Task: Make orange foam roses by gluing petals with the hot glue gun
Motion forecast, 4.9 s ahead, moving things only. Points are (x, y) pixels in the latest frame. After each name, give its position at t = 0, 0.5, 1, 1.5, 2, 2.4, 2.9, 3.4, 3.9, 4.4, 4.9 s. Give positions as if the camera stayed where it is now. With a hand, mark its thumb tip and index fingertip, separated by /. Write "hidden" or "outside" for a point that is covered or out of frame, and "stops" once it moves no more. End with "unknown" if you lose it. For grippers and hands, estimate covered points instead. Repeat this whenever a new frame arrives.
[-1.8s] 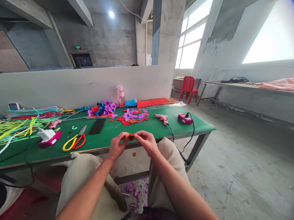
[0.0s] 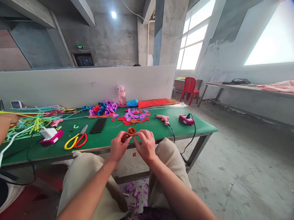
right hand: (134, 136)/(134, 136) (135, 136)/(135, 137) (139, 133)/(139, 136) (138, 134)/(138, 136) (137, 135)/(137, 135) (139, 136)/(138, 136) (139, 136)/(136, 135) (140, 138)/(135, 136) (139, 138)/(135, 137) (141, 137)/(137, 137) (142, 134)/(139, 134)

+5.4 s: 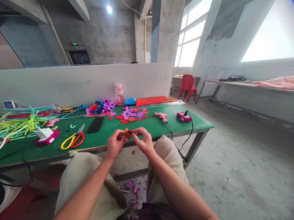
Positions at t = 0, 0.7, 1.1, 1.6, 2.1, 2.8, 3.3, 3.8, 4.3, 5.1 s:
orange foam rose: (128, 133) (129, 134) (129, 134) (129, 134) (129, 135) (129, 137) (132, 138) stops
left hand: (128, 136)/(126, 135) (128, 136)/(126, 135) (128, 136)/(127, 135) (128, 136)/(127, 135) (127, 136)/(127, 135) (128, 137)/(129, 136) (129, 139)/(132, 138) (132, 140)/(133, 137) stops

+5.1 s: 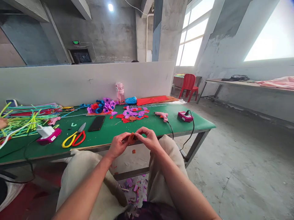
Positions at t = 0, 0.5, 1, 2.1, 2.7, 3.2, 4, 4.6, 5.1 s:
orange foam rose: (132, 137) (131, 134) stops
left hand: (133, 139)/(134, 137) (132, 137)/(130, 135) stops
right hand: (135, 134)/(136, 136) (139, 128)/(137, 133) (136, 133)/(136, 136) (134, 133)/(135, 136) (135, 131)/(135, 135) (135, 135)/(136, 136) stops

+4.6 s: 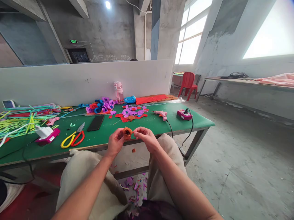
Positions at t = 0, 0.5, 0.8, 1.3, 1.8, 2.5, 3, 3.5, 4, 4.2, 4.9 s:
left hand: (130, 134)/(128, 133) (130, 135)/(129, 134) (131, 136)/(131, 133) (130, 136)/(132, 133) (128, 136)/(133, 133) (129, 137)/(133, 133) (129, 137)/(134, 134) (130, 136)/(131, 134) stops
right hand: (134, 133)/(134, 134) (132, 134)/(134, 135) (135, 133)/(135, 137) (135, 134)/(134, 136) (137, 136)/(136, 138) (137, 136)/(136, 137) (137, 136)/(136, 138) (140, 128)/(139, 132) (132, 133)/(134, 136) (132, 133)/(134, 135) (136, 130)/(136, 137)

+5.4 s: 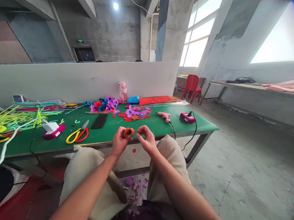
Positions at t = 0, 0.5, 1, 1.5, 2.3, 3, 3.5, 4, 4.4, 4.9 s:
orange foam rose: (130, 132) (131, 130) (131, 129) (134, 131) stops
left hand: (133, 134)/(127, 133) (135, 135)/(132, 133) (134, 135)/(132, 131) (137, 137)/(133, 136) (135, 136)/(134, 136) stops
right hand: (137, 135)/(138, 133) (138, 132)/(138, 129) (140, 130)/(139, 130) (138, 132)/(138, 132) (140, 132)/(138, 132) (139, 132)/(139, 133) stops

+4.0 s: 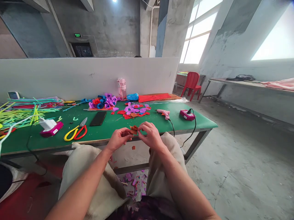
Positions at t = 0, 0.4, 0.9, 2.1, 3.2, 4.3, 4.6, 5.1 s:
orange foam rose: (134, 130) (134, 130) (134, 130) (128, 130) (130, 137) (130, 128) (131, 129) (131, 130)
left hand: (135, 135)/(134, 134) (135, 135)/(134, 134) (135, 136)/(134, 134) (130, 132)/(125, 131) (130, 134)/(131, 133) (134, 133)/(131, 131) (131, 132)/(128, 133) (131, 134)/(128, 133)
right hand: (140, 131)/(137, 133) (139, 131)/(138, 131) (138, 132)/(137, 132) (136, 129)/(136, 132) (135, 131)/(134, 135) (134, 128)/(133, 131) (137, 126)/(137, 130) (129, 134)/(131, 131)

